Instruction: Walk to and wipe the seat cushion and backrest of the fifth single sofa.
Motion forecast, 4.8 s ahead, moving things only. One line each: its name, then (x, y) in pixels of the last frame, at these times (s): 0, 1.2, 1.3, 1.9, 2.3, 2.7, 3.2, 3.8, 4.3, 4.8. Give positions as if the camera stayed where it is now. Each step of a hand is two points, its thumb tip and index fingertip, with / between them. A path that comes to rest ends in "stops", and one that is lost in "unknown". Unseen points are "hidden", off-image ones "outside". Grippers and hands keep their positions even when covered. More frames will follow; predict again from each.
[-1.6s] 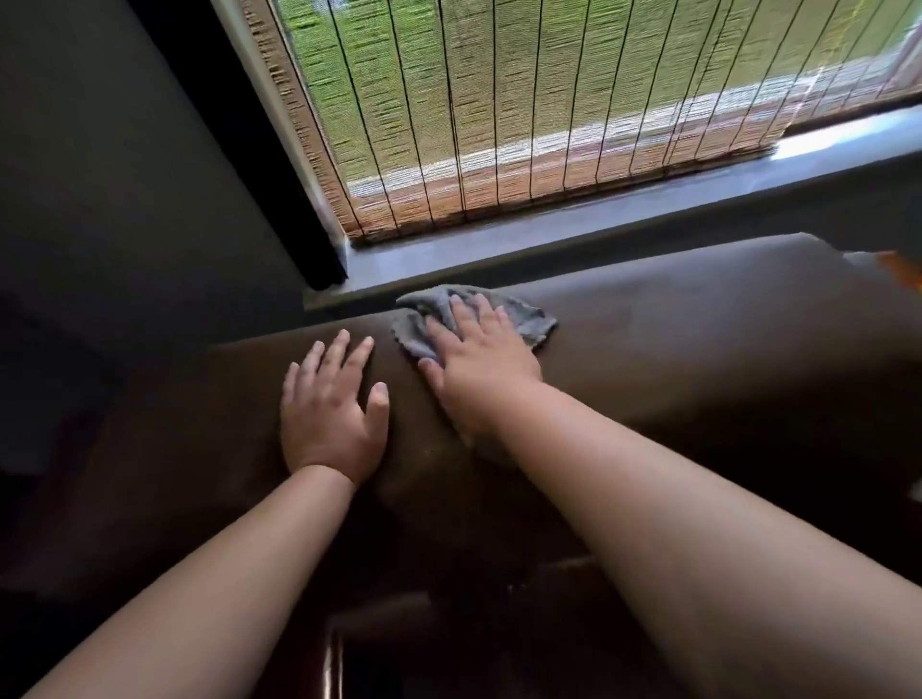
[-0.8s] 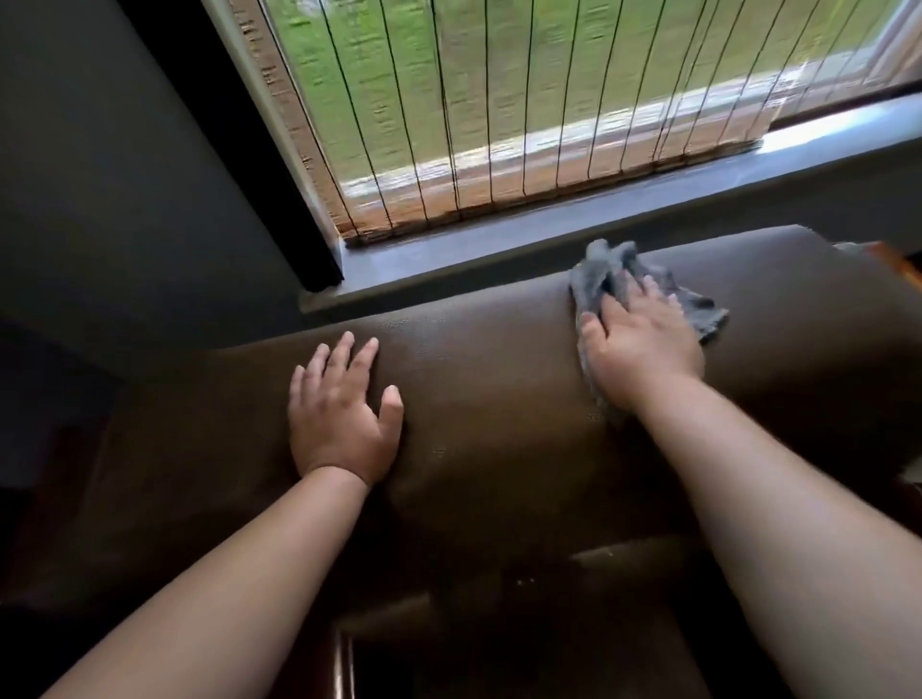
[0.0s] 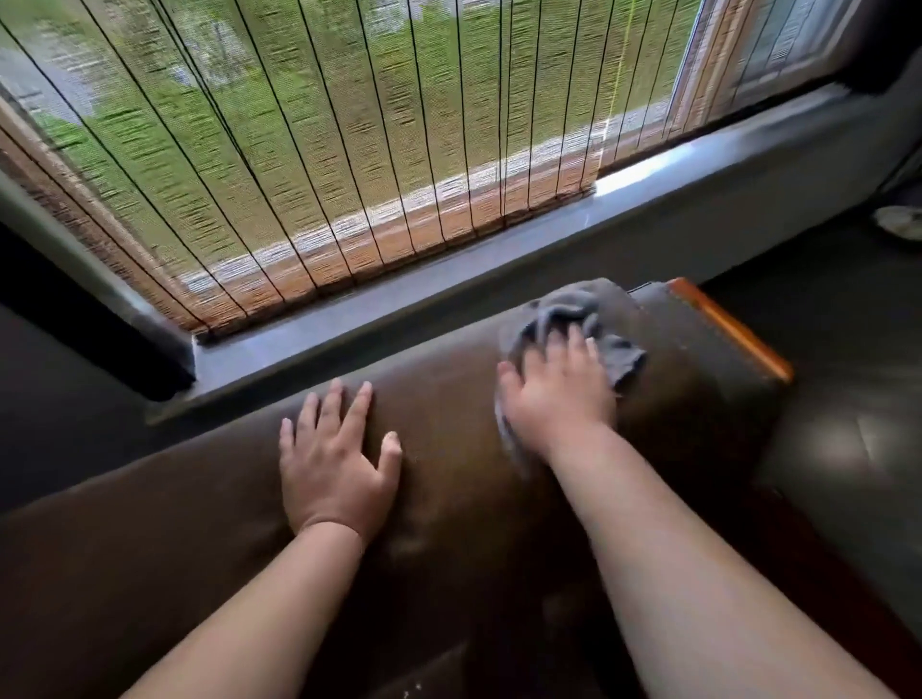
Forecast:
gray cleaning cloth: (565, 323) (638, 350) (723, 367) (611, 427) (633, 418) (682, 439) (727, 468) (653, 522) (625, 547) (604, 546)
left hand: (391, 432)/(365, 386) (388, 430)/(360, 387) (388, 429)/(360, 386) (389, 432)/(360, 388) (392, 433)/(367, 386) (597, 438)/(604, 389) (600, 447)/(618, 384) stops
right hand: (506, 357)/(529, 329) (621, 390)/(647, 351) (694, 381)/(725, 374) (528, 444)/(572, 413) (573, 428)/(623, 399) (620, 433)/(682, 408) (709, 456)/(719, 450) (609, 516)/(632, 501) (574, 555)/(575, 535) (577, 528)/(565, 521)

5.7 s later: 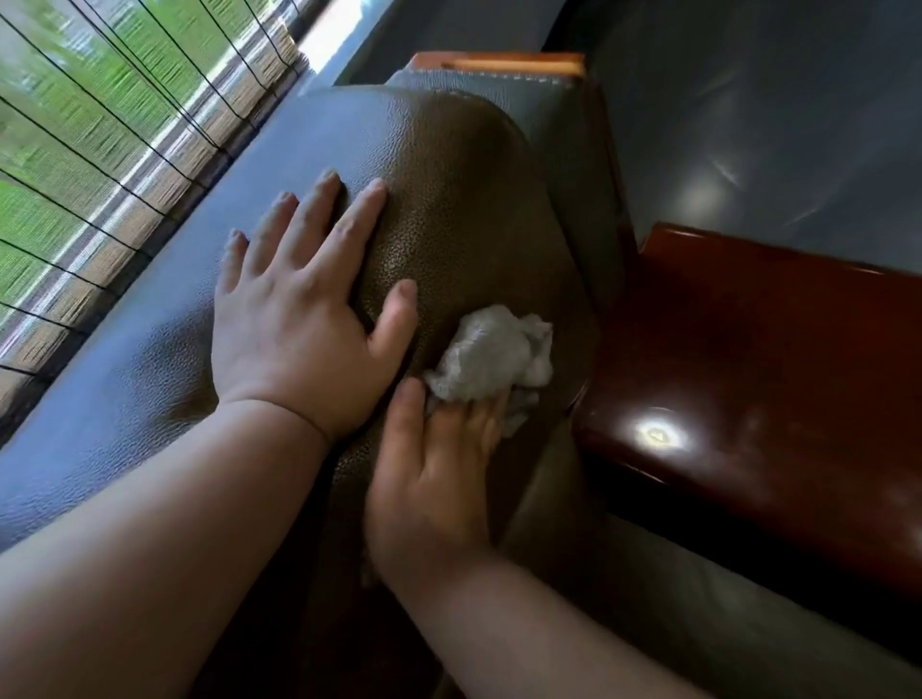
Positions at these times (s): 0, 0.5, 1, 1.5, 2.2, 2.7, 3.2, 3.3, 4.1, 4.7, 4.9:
gray cleaning cloth: (475, 403) (439, 406) (435, 489) (481, 512) (380, 547) outside outside outside outside outside outside
left hand: (407, 284)/(373, 182) (393, 268)/(375, 180) (236, 645)/(234, 487) (232, 646)/(220, 490) (200, 642)/(221, 490) outside/(170, 564) outside outside outside outside outside

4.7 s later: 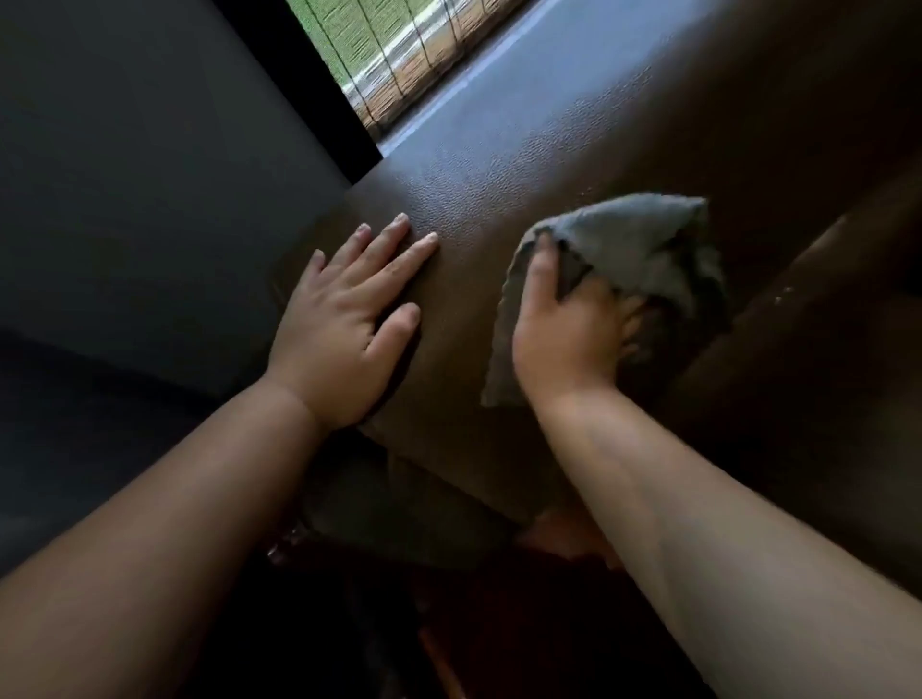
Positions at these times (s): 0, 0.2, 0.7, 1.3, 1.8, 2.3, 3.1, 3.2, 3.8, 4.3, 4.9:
gray cleaning cloth: (619, 259) (517, 339) (513, 419) (605, 392) (683, 329) (819, 257) (674, 408) (716, 378) (770, 393) (785, 397) (810, 340)
left hand: (412, 302)/(433, 232) (413, 298)/(431, 227) (438, 302)/(438, 226) (559, 284)/(584, 197) (563, 285)/(600, 230) (754, 218)/(793, 129) (774, 231)/(800, 150) (778, 260)/(786, 191) (790, 318)/(834, 235) (783, 357)/(817, 276) (778, 348)/(807, 266)
right hand: (536, 242)/(586, 266) (413, 363)/(483, 351) (414, 421)/(515, 386) (544, 380)/(604, 364) (638, 314)/(685, 318) (779, 266)/(768, 285) (614, 448)/(605, 463) (665, 393)/(668, 399) (734, 385)/(749, 395) (751, 402)/(758, 405) (750, 354)/(750, 349)

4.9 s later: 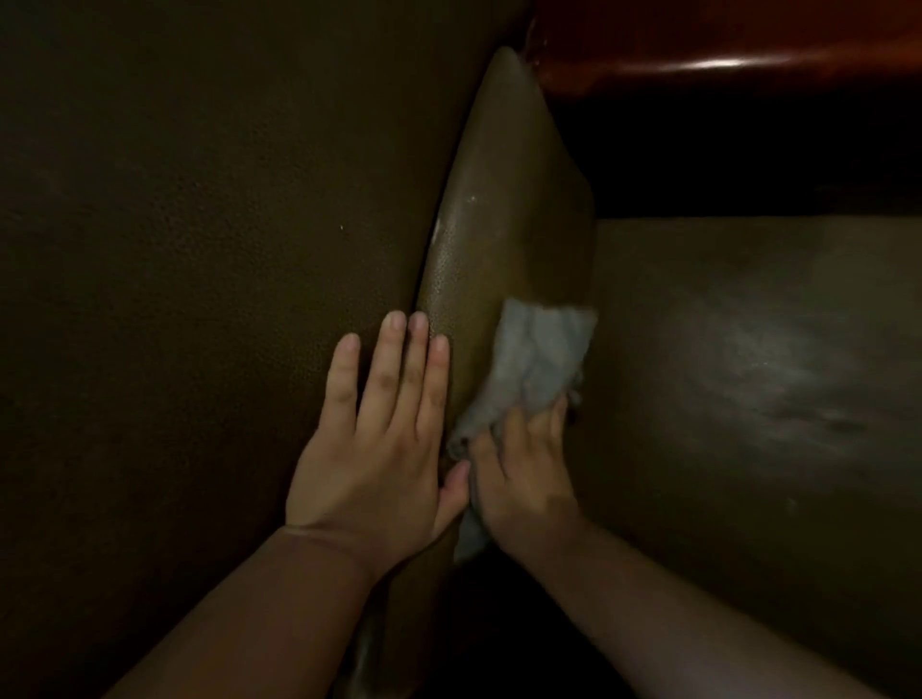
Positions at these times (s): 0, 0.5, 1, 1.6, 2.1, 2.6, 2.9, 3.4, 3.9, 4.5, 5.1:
gray cleaning cloth: (527, 366) (515, 298) (522, 200) (559, 110) (583, 312) (546, 332) (577, 432) outside hidden hidden hidden
left hand: (469, 443)/(426, 322) (460, 448)/(438, 331) (453, 477)/(441, 360) (459, 455)/(444, 348) (460, 446)/(447, 341) (469, 448)/(455, 341) (478, 457)/(456, 347) (607, 563)/(540, 455) unknown
right hand: (469, 433)/(478, 409) (438, 326)/(494, 293) (453, 210)/(507, 203) (529, 121)/(543, 135) (545, 332)/(560, 339) (503, 363)/(532, 323) (571, 471)/(565, 487) outside unknown

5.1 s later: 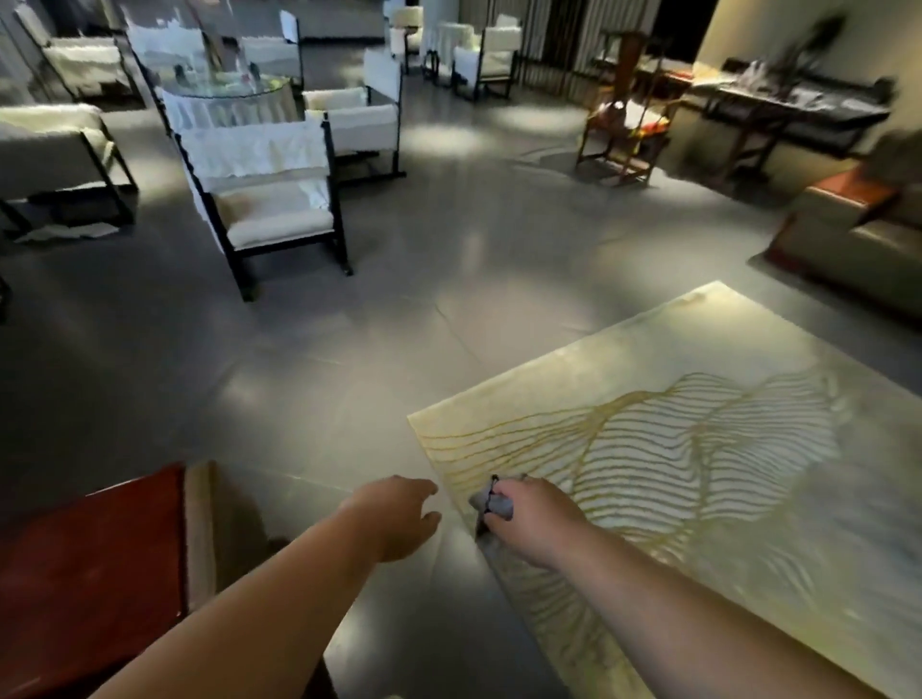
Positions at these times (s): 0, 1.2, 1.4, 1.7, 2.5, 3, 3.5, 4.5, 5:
gray cleaning cloth: (491, 506) outside outside outside outside outside outside outside outside
left hand: (442, 506)/(437, 478) outside outside outside outside outside outside outside outside
right hand: (485, 514)/(494, 506) outside outside outside outside outside outside outside outside

